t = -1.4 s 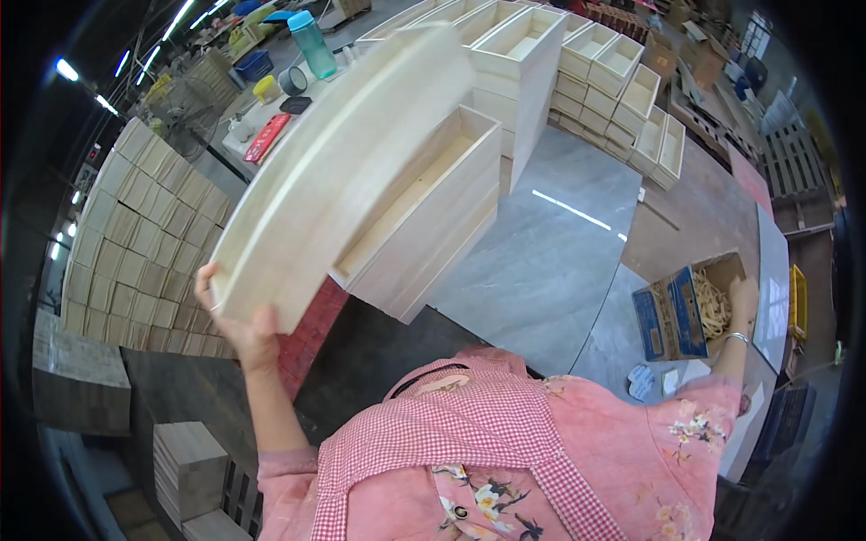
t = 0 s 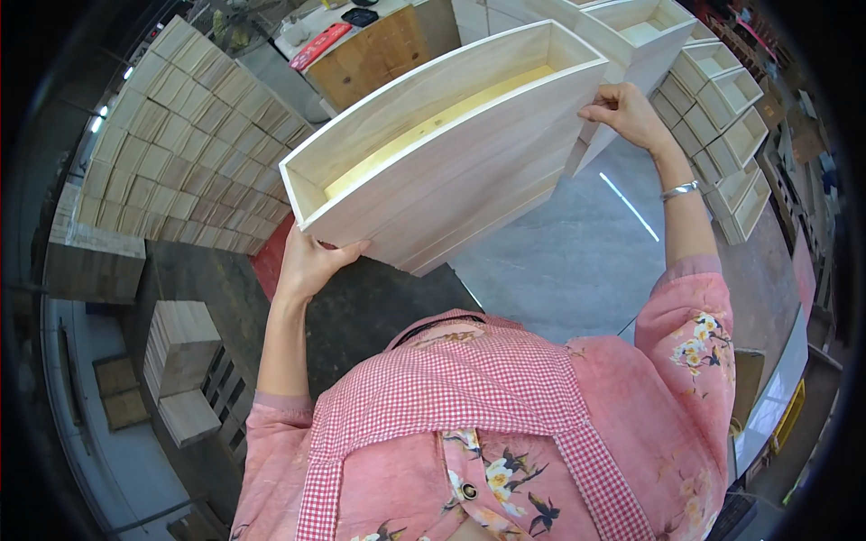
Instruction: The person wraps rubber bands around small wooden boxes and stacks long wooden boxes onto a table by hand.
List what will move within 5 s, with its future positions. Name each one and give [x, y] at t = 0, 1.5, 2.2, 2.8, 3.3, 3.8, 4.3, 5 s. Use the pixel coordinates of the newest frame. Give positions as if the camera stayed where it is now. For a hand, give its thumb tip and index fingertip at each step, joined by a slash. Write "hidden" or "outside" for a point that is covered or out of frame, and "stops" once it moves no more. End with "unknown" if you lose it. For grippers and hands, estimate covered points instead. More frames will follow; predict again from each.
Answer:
long wooden box with yellow bottom: [440, 142] [504, 137] [643, 130] [672, 80] [686, 86] [701, 73] stops
stack of long wooden boxes: [467, 216] [500, 240] [606, 220] [608, 168] [631, 149] [621, 157] stops
long pale wooden box: hidden hidden hidden hidden hidden [174, 31] [174, 31] [110, 59]
left hand: [363, 240]/[346, 205] [391, 260]/[406, 264] [515, 238]/[527, 247] [572, 175]/[580, 191] [578, 162]/[593, 172] [447, 229]/[450, 233] [189, 23]/[165, 17] [101, 68]/[104, 64]
right hand: [587, 115]/[587, 108] [565, 217]/[567, 203] [636, 203]/[639, 199] [640, 175]/[630, 176] [620, 190]/[613, 190] [559, 264]/[564, 267] [425, 244]/[431, 251] [370, 192]/[381, 182]

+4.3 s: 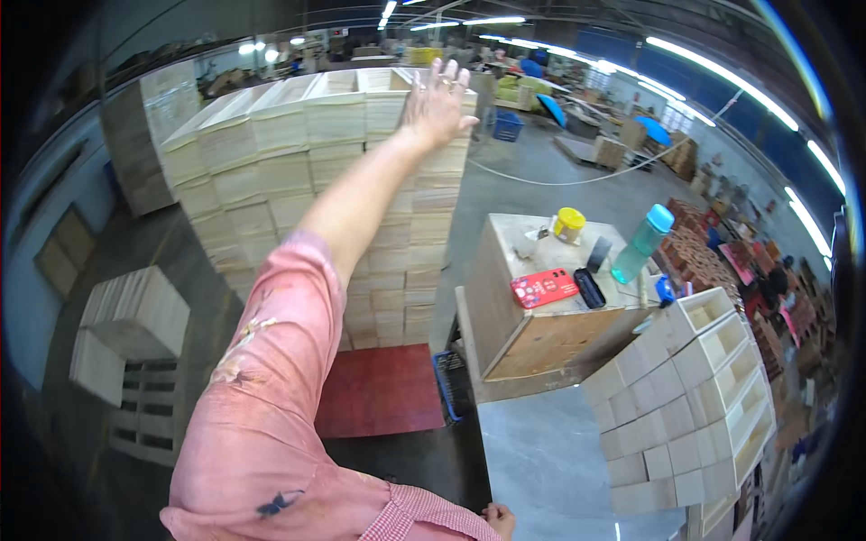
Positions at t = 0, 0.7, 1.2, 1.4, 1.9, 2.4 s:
long pale wooden box: [453, 103] [456, 73] [398, 469] [402, 479] [430, 467] [432, 488]
left hand: [474, 123]/[464, 82] [458, 73]/[439, 60] [404, 433]/[398, 444] [423, 457]/[394, 440] [444, 408]/[437, 413] [428, 468]/[456, 422]
right hand: [491, 505]/[487, 507] [508, 473]/[520, 468] [416, 480]/[435, 475] [409, 496]/[427, 498] [419, 523]/[430, 526] [478, 499]/[496, 486]

